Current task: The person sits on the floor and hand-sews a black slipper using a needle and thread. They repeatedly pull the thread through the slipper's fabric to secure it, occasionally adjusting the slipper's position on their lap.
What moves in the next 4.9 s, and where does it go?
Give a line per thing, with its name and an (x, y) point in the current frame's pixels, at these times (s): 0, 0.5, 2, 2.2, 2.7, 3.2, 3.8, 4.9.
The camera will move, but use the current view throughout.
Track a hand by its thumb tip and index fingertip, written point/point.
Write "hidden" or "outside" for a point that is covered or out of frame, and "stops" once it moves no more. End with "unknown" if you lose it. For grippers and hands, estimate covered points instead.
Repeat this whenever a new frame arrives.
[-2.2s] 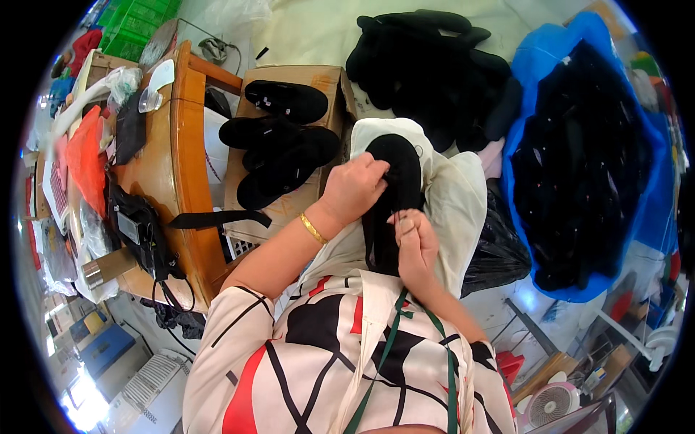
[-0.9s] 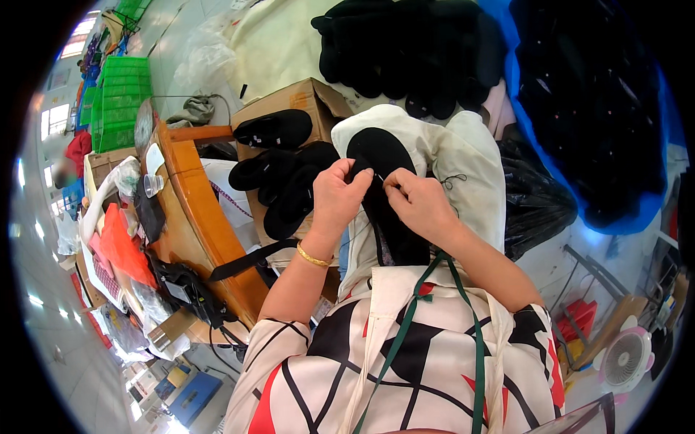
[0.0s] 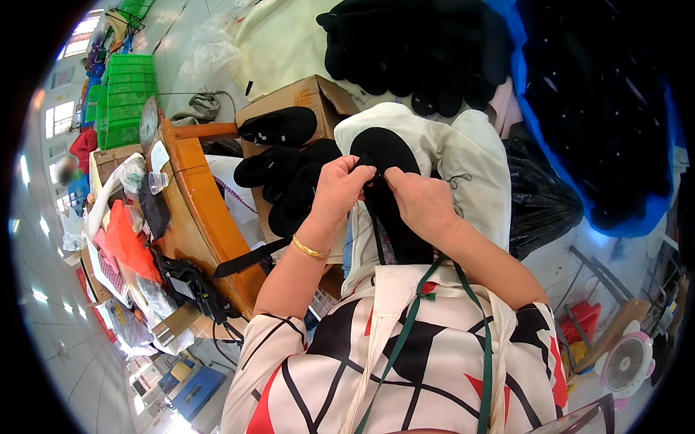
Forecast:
black slipper: (389, 195) (389, 194) (393, 199) (394, 199) (397, 196) (401, 198) (401, 206) (413, 235)
needle with black thread: (381, 176) (381, 175) (374, 165) (371, 162) (588, 184) (459, 158) (407, 142) (450, 225)
left hand: (373, 166)/(373, 171) (374, 166)/(373, 171) (370, 168)/(376, 167) (370, 164)/(376, 165) (373, 164)/(377, 168) (378, 172)/(384, 156) (382, 183)/(382, 159) (432, 204)/(427, 198)
right hand: (397, 186)/(396, 181) (397, 185)/(395, 179) (381, 168)/(385, 160) (380, 154)/(385, 156) (604, 189)/(605, 191) (473, 171)/(470, 159) (414, 129)/(403, 145) (463, 214)/(457, 230)

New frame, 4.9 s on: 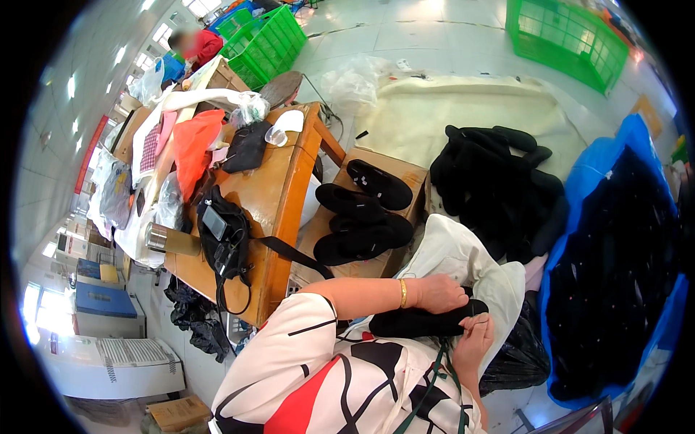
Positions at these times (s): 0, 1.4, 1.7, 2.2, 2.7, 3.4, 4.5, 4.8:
black slipper: (428, 321) (439, 328) (434, 327) (427, 328) (439, 325) stops
needle with black thread: (469, 321) (462, 310) (455, 311) (450, 310) (586, 392) (561, 404) (487, 338) (470, 345)
left hand: (455, 307)/(454, 302) (458, 310)/(452, 312) (453, 309)/(447, 312) (450, 310)/(446, 312) (445, 307)/(442, 310) (448, 308)/(441, 307) (458, 310)/(458, 302) (459, 320)/(449, 321)
right hand: (482, 317)/(472, 327) (475, 316)/(477, 314) (468, 317)/(470, 318) (460, 310)/(462, 309) (592, 395)/(589, 396) (573, 401)/(570, 402) (489, 351)/(496, 340) (469, 352)/(476, 350)

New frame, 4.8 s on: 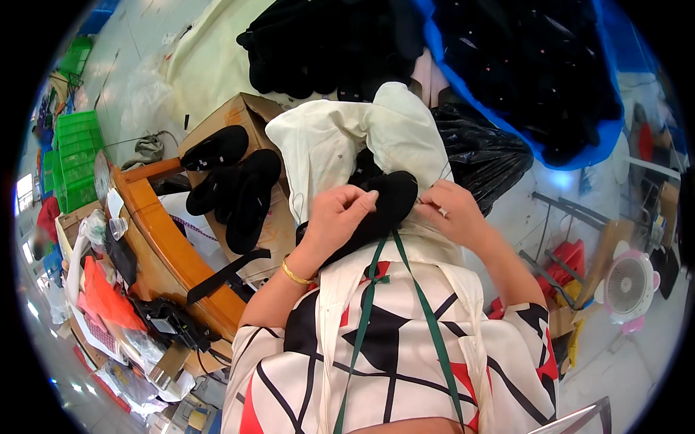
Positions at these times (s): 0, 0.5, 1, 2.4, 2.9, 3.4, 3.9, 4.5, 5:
black slipper: (367, 217) (371, 223) (362, 232) (373, 212) (371, 218) (362, 216) (364, 213) (364, 223) (362, 223)
needle with black thread: (418, 201) (387, 195) (373, 196) (633, 117) (521, 94) (402, 178) (402, 175) hidden hidden
thread snips on green ribbon: hidden hidden hidden hidden hidden hidden (394, 225) (389, 197) (384, 193)
left hand: (374, 199)/(369, 206) (363, 197)/(362, 202) (365, 195)/(366, 201) (380, 197)/(376, 199) (376, 193)/(371, 193) (368, 180)/(369, 182) (367, 177)/(367, 180) (372, 184)/(372, 186) (372, 184)/(372, 186)
right hand: (419, 214)/(424, 207) (397, 201)/(396, 197) (379, 197)/(378, 194) (651, 116)/(649, 119) (526, 97)/(520, 87) (408, 198)/(416, 187) (387, 229)/(380, 213) (398, 204)/(403, 195) (391, 198)/(400, 197)

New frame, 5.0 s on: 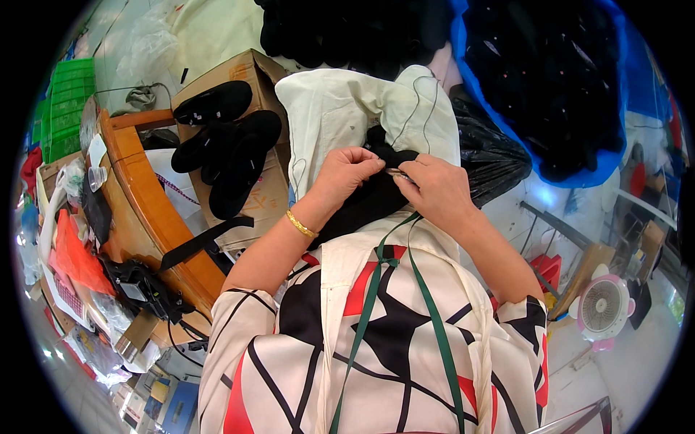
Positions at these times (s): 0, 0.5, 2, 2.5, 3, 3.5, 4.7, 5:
black slipper: (365, 201) (379, 202) (396, 124) hidden hidden hidden hidden hidden
needle with black thread: hidden (418, 183) (442, 125) (517, 48) (459, 86) (433, 103) (398, 112) (397, 112)
thread snips on green ribbon: (399, 173) hidden (377, 190) stops
left hand: (382, 162)/(380, 165) (386, 205)/(388, 194) (349, 280)/(307, 185) unknown
right hand: (402, 179)/(411, 179) (424, 194)/(426, 187) (453, 131)/(439, 142) (534, 60)/(526, 52) (470, 101)/(467, 101) (445, 109)/(439, 114) (406, 117)/(403, 122) (405, 119)/(400, 124)

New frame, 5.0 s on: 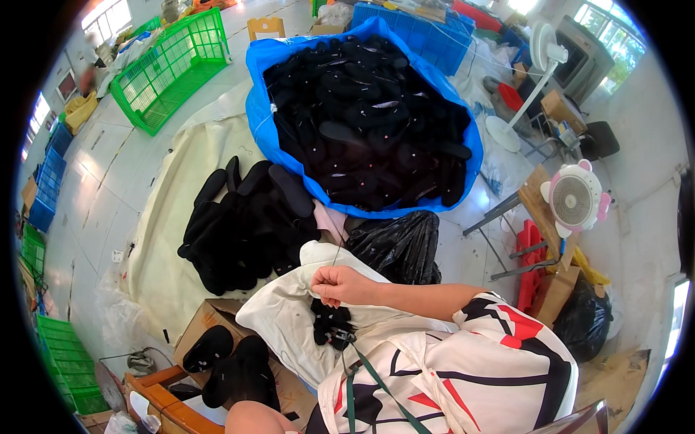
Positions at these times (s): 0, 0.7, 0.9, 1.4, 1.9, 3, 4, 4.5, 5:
needle with black thread: (313, 285) (310, 304) (338, 285) (449, 211) (369, 247) (313, 293) (312, 297) (349, 323) (323, 300)
thread snips on green ribbon: (342, 339) (342, 339) (342, 339) (342, 339) (342, 339) (342, 339) (342, 339) (351, 328) (326, 305)
small black fabric bow: hidden hidden hidden hidden hidden (291, 293) (307, 316) (290, 321) (295, 325)
left hand: (240, 430)/outside (312, 324)/(290, 295) (330, 328)/(334, 333) (272, 331)/(280, 340) (274, 325)/(268, 333) (285, 299)/(288, 301) (310, 316)/(304, 308) (298, 317)/(291, 313) (301, 322)/(299, 316)
right hand: (315, 288)/(316, 292) (313, 307)/(313, 313) (338, 275)/(336, 278) (471, 191)/(473, 197) (373, 249)/(372, 243) (310, 296)/(306, 297) (314, 294)/(317, 294) (354, 333)/(359, 327) (325, 310)/(324, 306)

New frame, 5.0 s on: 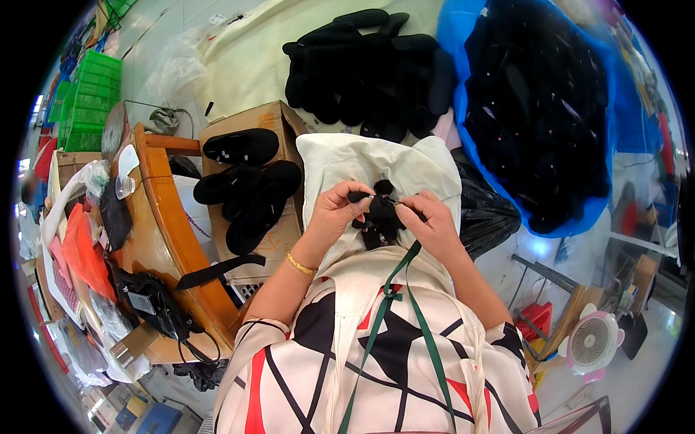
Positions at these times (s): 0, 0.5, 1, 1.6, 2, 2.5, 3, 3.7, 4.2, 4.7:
needle with black thread: (406, 201) (405, 202) (401, 201) (406, 204) (418, 202) (393, 233) (391, 236) (393, 243) (396, 248) (390, 237)
thread snips on green ribbon: (400, 205) (394, 208) (382, 241) (382, 241) (382, 241) hidden hidden hidden hidden hidden
small black fabric bow: (359, 197) (367, 204) (374, 207) (384, 217) (374, 220) (386, 240) (387, 245) (390, 253) (391, 259) (390, 249)
left hand: (368, 201)/(370, 193) (373, 209)/(377, 201) (377, 205)/(376, 205) (389, 222)/(391, 216) (376, 226)/(381, 217) (379, 241)/(385, 228) (380, 245)/(387, 232) (384, 255)/(390, 242) (385, 262)/(391, 248) (384, 250)/(386, 241)
right hand: (400, 212)/(400, 207) (397, 215)/(397, 210) (394, 218)/(402, 202) (401, 212)/(402, 212) (422, 206)/(417, 194) (408, 239)/(399, 233) (406, 239)/(397, 236) (403, 247)/(395, 244) (399, 250)/(396, 249) (393, 238)/(385, 220)

